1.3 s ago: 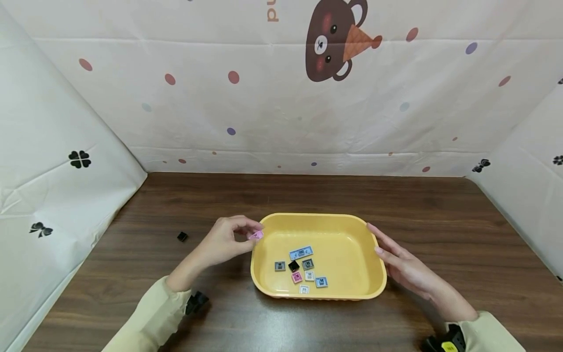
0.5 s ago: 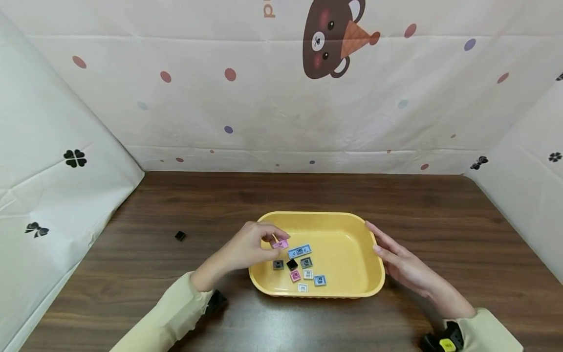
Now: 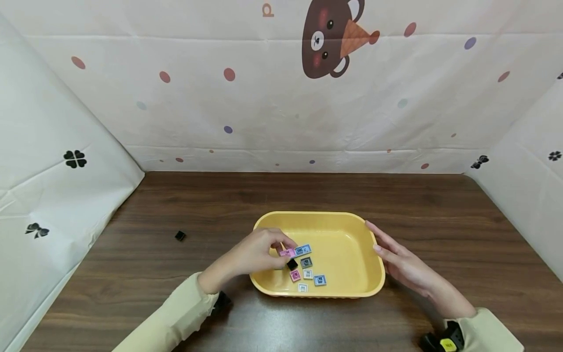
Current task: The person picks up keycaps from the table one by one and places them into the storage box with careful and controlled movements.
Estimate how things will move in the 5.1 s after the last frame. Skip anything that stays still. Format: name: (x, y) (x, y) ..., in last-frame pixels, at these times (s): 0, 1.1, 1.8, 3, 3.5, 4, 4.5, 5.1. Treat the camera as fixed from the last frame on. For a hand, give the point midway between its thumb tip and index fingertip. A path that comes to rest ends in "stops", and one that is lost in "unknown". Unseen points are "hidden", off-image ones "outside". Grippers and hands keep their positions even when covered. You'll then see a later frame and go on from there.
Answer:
light pink keycap: (287, 253) hidden (282, 285) stops
left hand: (293, 257) (291, 274) (296, 258) (276, 244) (258, 236) (238, 228) unknown

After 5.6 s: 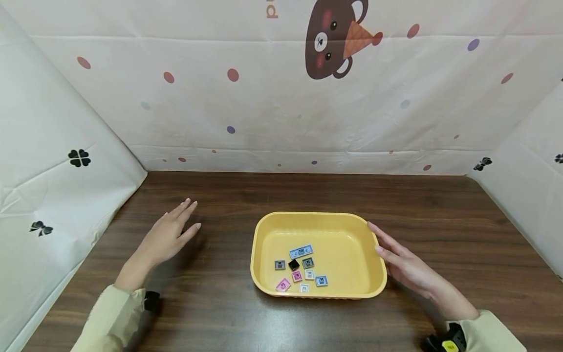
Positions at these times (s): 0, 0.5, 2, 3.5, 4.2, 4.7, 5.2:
black keycap: (183, 235) (183, 235) (182, 237) (217, 234) (250, 241) (274, 248) hidden
left hand: (197, 216) (189, 213) (187, 240) (222, 234) (256, 243) (281, 252) unknown

